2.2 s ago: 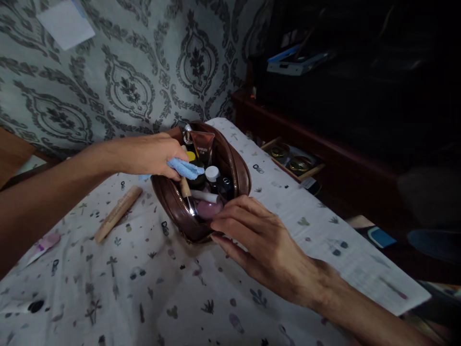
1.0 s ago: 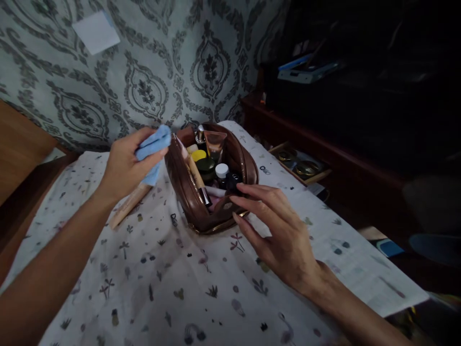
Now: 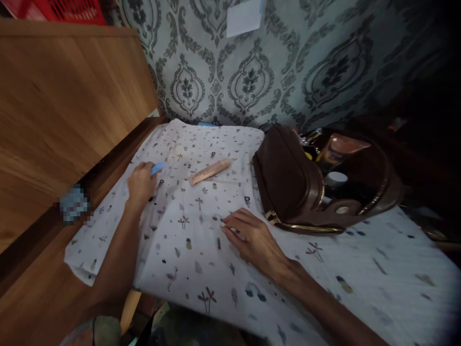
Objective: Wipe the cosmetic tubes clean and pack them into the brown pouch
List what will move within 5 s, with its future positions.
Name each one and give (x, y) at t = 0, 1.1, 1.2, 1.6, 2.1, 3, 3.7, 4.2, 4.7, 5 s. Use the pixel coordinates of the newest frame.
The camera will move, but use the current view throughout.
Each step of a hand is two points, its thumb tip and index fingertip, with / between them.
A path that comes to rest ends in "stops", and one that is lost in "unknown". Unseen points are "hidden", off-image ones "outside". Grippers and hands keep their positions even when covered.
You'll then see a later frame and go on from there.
blue cloth: (157, 168) (204, 188) (209, 190) (219, 199) (207, 196) (209, 197) (205, 189) stops
white tube with black cap: hidden (215, 198) (217, 198) (225, 187) (219, 211) (223, 208) (224, 205) (226, 204) (224, 203) (226, 206)
left hand: (154, 173)/(156, 169) (210, 180)/(204, 180) (213, 180)/(207, 182) (224, 190)/(221, 189) (212, 181)/(206, 181) (211, 184)/(207, 181) (211, 180)/(208, 181) (211, 182)/(203, 183) stops
right hand: (226, 225)/(225, 233) (227, 214)/(223, 209) (225, 218)/(224, 213) (229, 213)/(232, 215) (225, 225)/(229, 225) (230, 220)/(231, 222) (236, 209)/(230, 221) (233, 219)/(240, 205) (234, 215)/(237, 207) (244, 207)/(237, 206)

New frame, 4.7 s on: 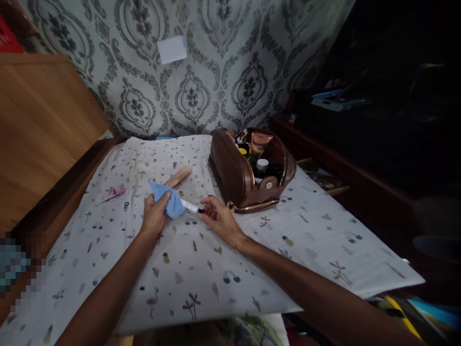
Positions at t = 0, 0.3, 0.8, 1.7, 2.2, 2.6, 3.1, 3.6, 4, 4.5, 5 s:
blue cloth: (168, 199) (170, 201) (171, 201) (173, 203) (217, 228) (247, 233) (269, 233) (238, 215) (219, 204) (219, 210) (219, 211)
white tube with black cap: (190, 207) (192, 209) (192, 208) (192, 205) (244, 211) (278, 205) (296, 197) (324, 187) (306, 169) (254, 157) (249, 165)
left hand: (171, 191)/(165, 194) (173, 192)/(167, 194) (174, 192)/(168, 194) (176, 193)/(169, 194) (224, 217)/(214, 215) (256, 221)/(242, 219) (279, 223)/(259, 219) (244, 205)/(236, 205) (223, 196)/(216, 196) (224, 202)/(218, 204) (223, 204)/(218, 206)
right hand: (199, 215)/(200, 206) (204, 205)/(200, 206) (202, 209)/(205, 218) (202, 211)/(204, 213) (246, 220)/(239, 220) (285, 215)/(273, 221) (307, 209)/(290, 213) (335, 192)/(315, 197) (312, 169)/(297, 162) (260, 160)/(252, 155) (258, 161)/(251, 165)

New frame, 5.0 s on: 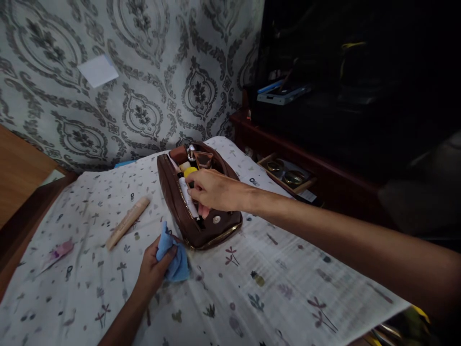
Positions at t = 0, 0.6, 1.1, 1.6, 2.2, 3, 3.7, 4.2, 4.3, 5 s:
blue cloth: (173, 256) (172, 257) (172, 257) (172, 259) (172, 257) (169, 257) (104, 254) (73, 252) stops
slim white cosmetic stick: hidden (204, 209) (204, 209) (204, 209) (198, 203) (192, 195) stops
right hand: (191, 193)/(187, 198) (208, 190)/(214, 200) (218, 218)/(217, 229) (212, 207)/(217, 205) (211, 208)/(215, 216) (211, 207)/(213, 214) (221, 200)/(207, 209) (230, 225)/(215, 238) (233, 228)/(211, 239) (203, 234)/(200, 221)

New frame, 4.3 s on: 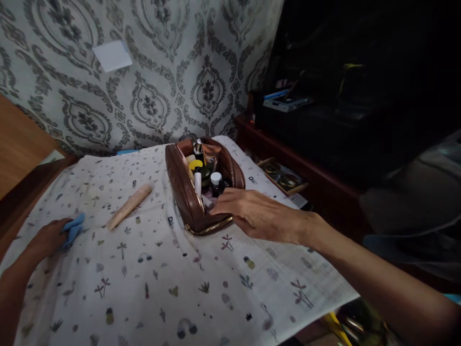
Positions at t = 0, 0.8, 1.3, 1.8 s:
right hand: (235, 212)/(215, 221) (208, 216)/(205, 206) (203, 209)/(213, 205) (203, 214)/(217, 205)

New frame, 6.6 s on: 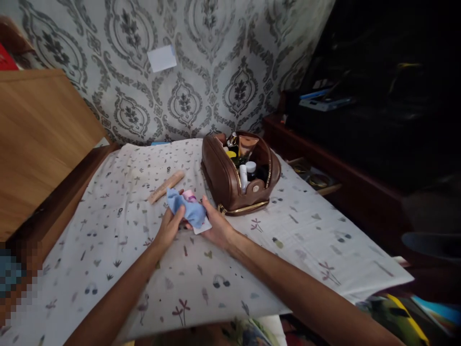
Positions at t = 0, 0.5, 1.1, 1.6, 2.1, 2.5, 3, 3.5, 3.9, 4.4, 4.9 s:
blue cloth: (187, 209) (171, 205) (189, 210) (178, 210) (261, 218) (261, 226) (260, 225) (256, 174) (251, 175) (249, 172) (250, 140)
pink cosmetic tube: (195, 209) (193, 225) (204, 202) (196, 212) (296, 158) (276, 163) (266, 170) (266, 172) (266, 174) stops
left hand: (186, 205)/(184, 196) (180, 204)/(178, 212) (195, 216)/(195, 214) (189, 211)/(182, 218) (246, 221)/(249, 186) (243, 225)/(260, 201) (239, 225)/(260, 200) (237, 162)/(242, 171) (236, 163)/(239, 171) (235, 169)/(232, 168) (245, 153)/(239, 152)
right hand: (200, 195)/(185, 204) (190, 206)/(184, 220) (195, 205)/(198, 196) (200, 200)/(200, 193) (307, 152)/(318, 143) (276, 159)/(281, 147) (258, 169)/(262, 169) (266, 177)/(267, 186) (271, 176)/(262, 177) (271, 177)/(263, 176) (274, 183)/(264, 174)

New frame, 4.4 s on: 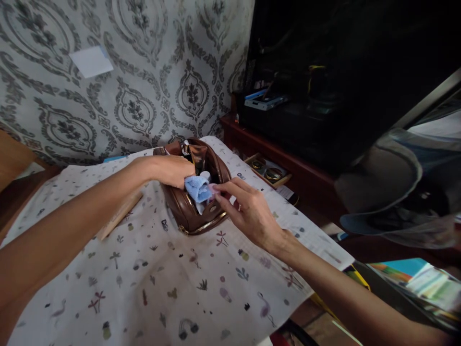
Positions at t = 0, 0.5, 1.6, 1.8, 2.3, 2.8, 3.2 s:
blue cloth: (199, 187) (190, 154) (180, 143) (177, 141) (211, 185) (211, 197) (205, 180)
slim white cosmetic stick: (194, 193) (194, 193) (188, 173) (186, 169) hidden hidden hidden
left hand: (184, 186)/(180, 186) (187, 169)/(182, 169) unknown
right hand: (217, 194)/(211, 192) (222, 199)/(211, 189) stops

